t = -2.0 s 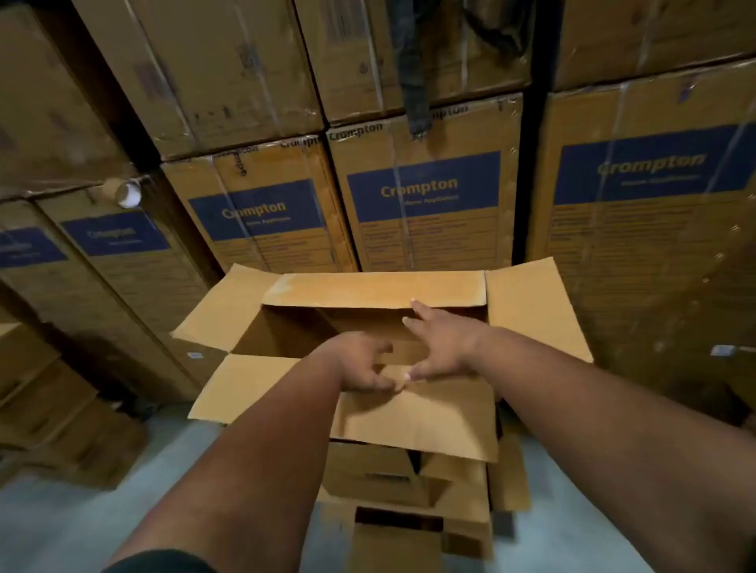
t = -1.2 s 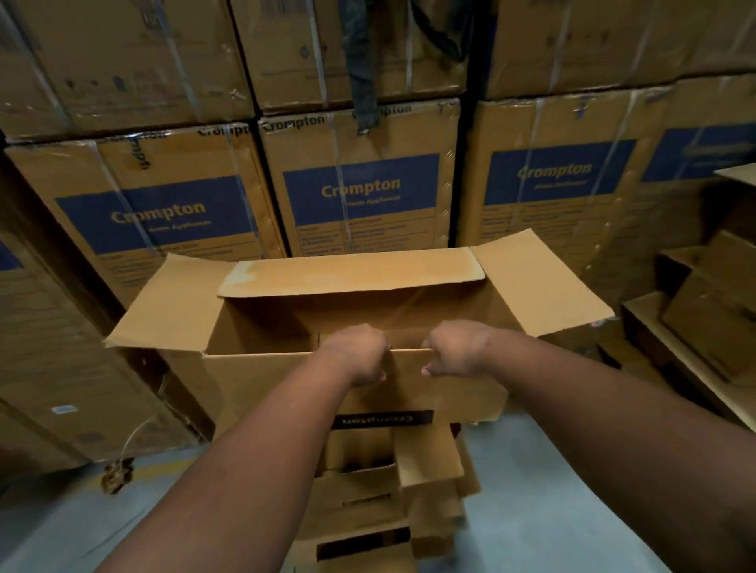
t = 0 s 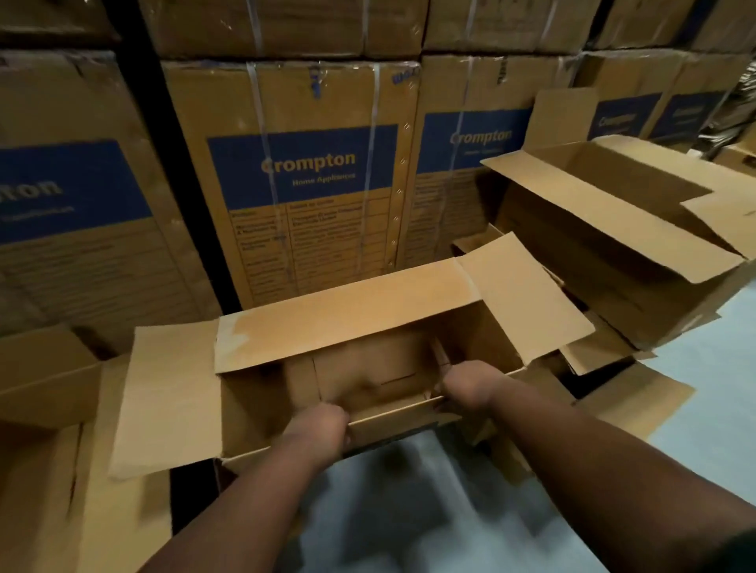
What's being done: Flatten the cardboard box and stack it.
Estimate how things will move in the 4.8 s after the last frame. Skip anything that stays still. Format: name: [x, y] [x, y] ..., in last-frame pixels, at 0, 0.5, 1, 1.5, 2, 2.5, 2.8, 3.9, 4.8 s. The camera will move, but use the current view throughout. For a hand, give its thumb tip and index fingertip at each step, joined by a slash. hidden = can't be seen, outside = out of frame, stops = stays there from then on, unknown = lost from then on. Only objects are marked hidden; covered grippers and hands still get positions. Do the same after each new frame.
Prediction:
Crompton cardboard box with faded tape marks: [360, 366] [392, 400] [403, 480] [402, 503] [413, 534] [402, 521] [398, 522] [404, 557] [423, 535]
left hand: [345, 436]/[344, 437] [375, 463]/[378, 463] [386, 541]/[390, 538] [387, 556]/[390, 555] outside outside outside outside [322, 538]/[315, 541]
right hand: [444, 407]/[442, 405] [454, 424]/[447, 425] [454, 496]/[445, 500] [446, 525]/[443, 524] [438, 534]/[436, 520] [435, 471]/[428, 439] [426, 460]/[419, 430] [432, 465]/[428, 468] [437, 476]/[433, 467]

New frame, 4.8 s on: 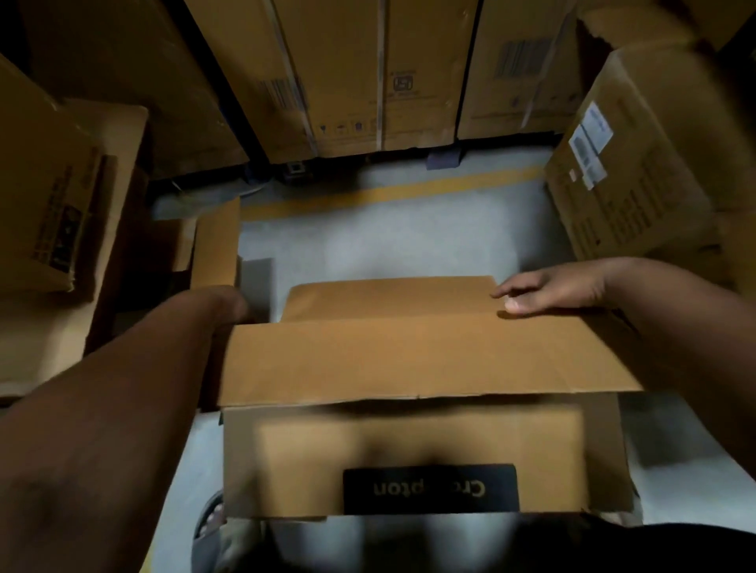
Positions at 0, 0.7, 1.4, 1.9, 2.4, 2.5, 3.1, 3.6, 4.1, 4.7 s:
Crompton cardboard box with faded tape marks: [425, 396] [422, 368] [404, 328] [392, 288] [388, 311] [388, 313] [394, 319] [397, 309] [398, 289] [397, 332]
left hand: [256, 334]/[246, 334] [303, 378]/[257, 366] [235, 301]/[228, 341] [269, 286]/[240, 311] [402, 363]/[376, 300] [439, 394]/[424, 318] [408, 379]/[429, 317] [407, 369]/[428, 291] [432, 397]/[433, 391] [377, 456]/[392, 361]
right hand: [493, 307]/[492, 294] [502, 305]/[567, 267] [534, 284]/[589, 238] [513, 242]/[556, 268] [509, 276]/[562, 249] [484, 290]/[541, 255] [474, 319]/[525, 256] [594, 255]/[565, 271] [630, 247]/[609, 262] [584, 260]/[611, 178]

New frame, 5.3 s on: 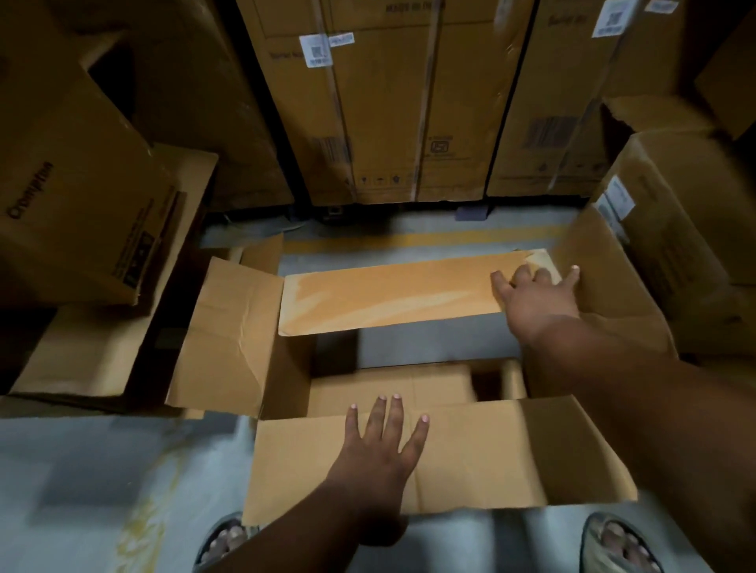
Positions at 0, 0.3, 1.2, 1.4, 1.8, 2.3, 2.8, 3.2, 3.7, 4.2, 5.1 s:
Crompton cardboard box with faded tape marks: [413, 372] [411, 343] [404, 324] [399, 319] [441, 290] [425, 364] [434, 334] [426, 347] outside stops
left hand: [401, 505]/[425, 415] [396, 437]/[401, 418] [397, 336]/[402, 297] [384, 325]/[396, 303] [363, 297]/[371, 288] [379, 442]/[387, 437] [362, 429]/[372, 401] [379, 449]/[375, 425] [334, 304]/[320, 288] unknown
right hand: [529, 307]/[500, 268] [511, 265]/[498, 262] [432, 308]/[447, 326] [427, 371]/[447, 365] [495, 312]/[472, 289] [491, 449]/[473, 431] [494, 405]/[480, 400] [472, 449]/[471, 404] [363, 290]/[369, 232] unknown

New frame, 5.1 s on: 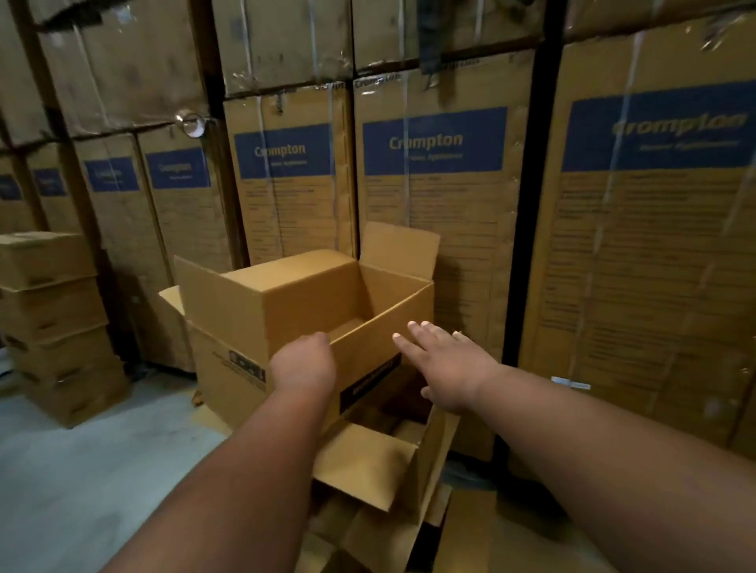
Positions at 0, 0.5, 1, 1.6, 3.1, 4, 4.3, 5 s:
Crompton cardboard box: [307, 331] [435, 252] [629, 402] [637, 480] outside outside outside outside
left hand: [318, 352]/[322, 352] [397, 249]/[383, 227] [705, 500]/[709, 481] outside outside outside outside outside
right hand: [425, 385]/[395, 328] [586, 301]/[602, 168] outside outside outside outside outside outside

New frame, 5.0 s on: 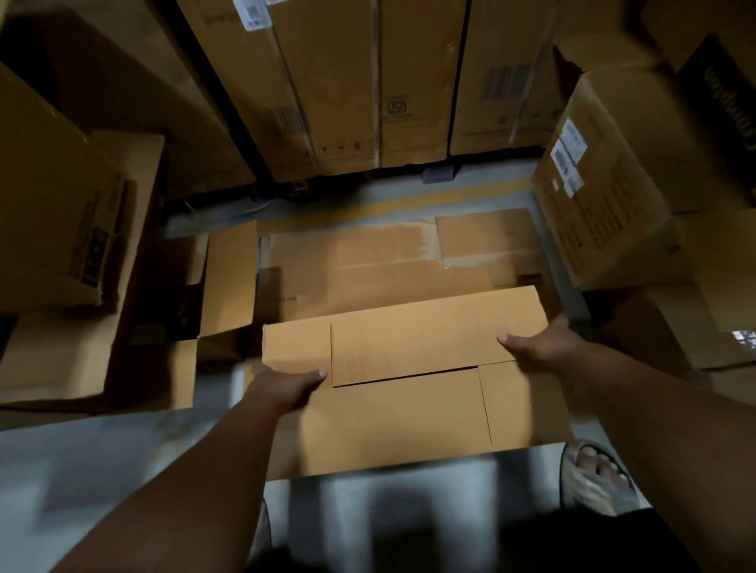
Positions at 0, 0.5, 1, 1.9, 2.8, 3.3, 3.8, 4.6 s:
Crompton cardboard box: [413, 378] [395, 315] [390, 329] [418, 319] [412, 347] [412, 353] [398, 344] [379, 318]
left hand: [325, 373]/[269, 370] [382, 362]/[348, 299] [402, 396]/[424, 338] [408, 377]/[421, 295] [454, 465]/[432, 406] [310, 380]/[295, 365] [261, 377]/[253, 414] [320, 278]/[338, 304]
right hand: [492, 339]/[553, 317] [465, 317]/[510, 275] [453, 345]/[507, 291] [573, 295]/[552, 302] [448, 426]/[438, 360] [455, 389]/[462, 328] [466, 304]/[458, 251] [419, 263]/[422, 255]

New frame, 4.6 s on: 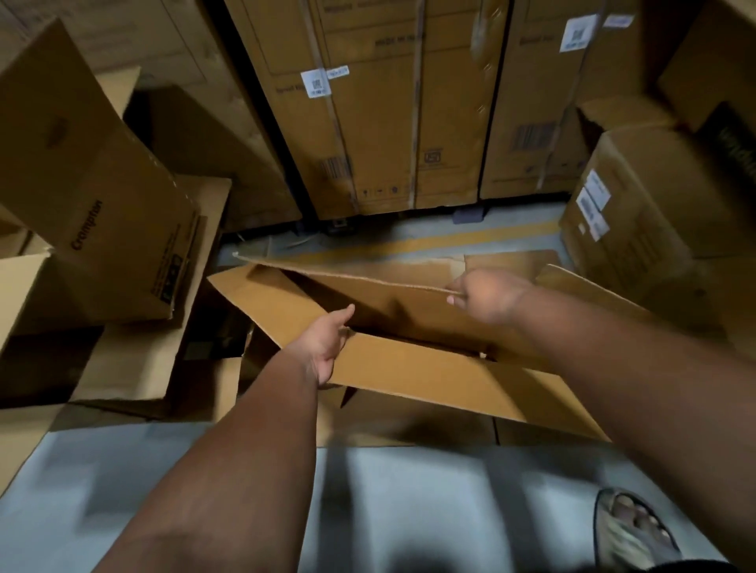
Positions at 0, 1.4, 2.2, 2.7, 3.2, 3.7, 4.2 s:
Crompton cardboard box: [413, 343] [433, 321] [443, 369] [448, 325] [447, 328] [394, 349] [394, 349]
left hand: [360, 306]/[374, 330] [412, 370]/[410, 356] [402, 423]/[402, 423] [404, 390]/[422, 399] [388, 385]/[374, 389] [231, 251]/[222, 257] outside
right hand: [450, 296]/[453, 289] [466, 397]/[434, 351] [469, 434]/[447, 406] [521, 394]/[497, 366] [466, 376]/[472, 342] [310, 234]/[313, 175] outside

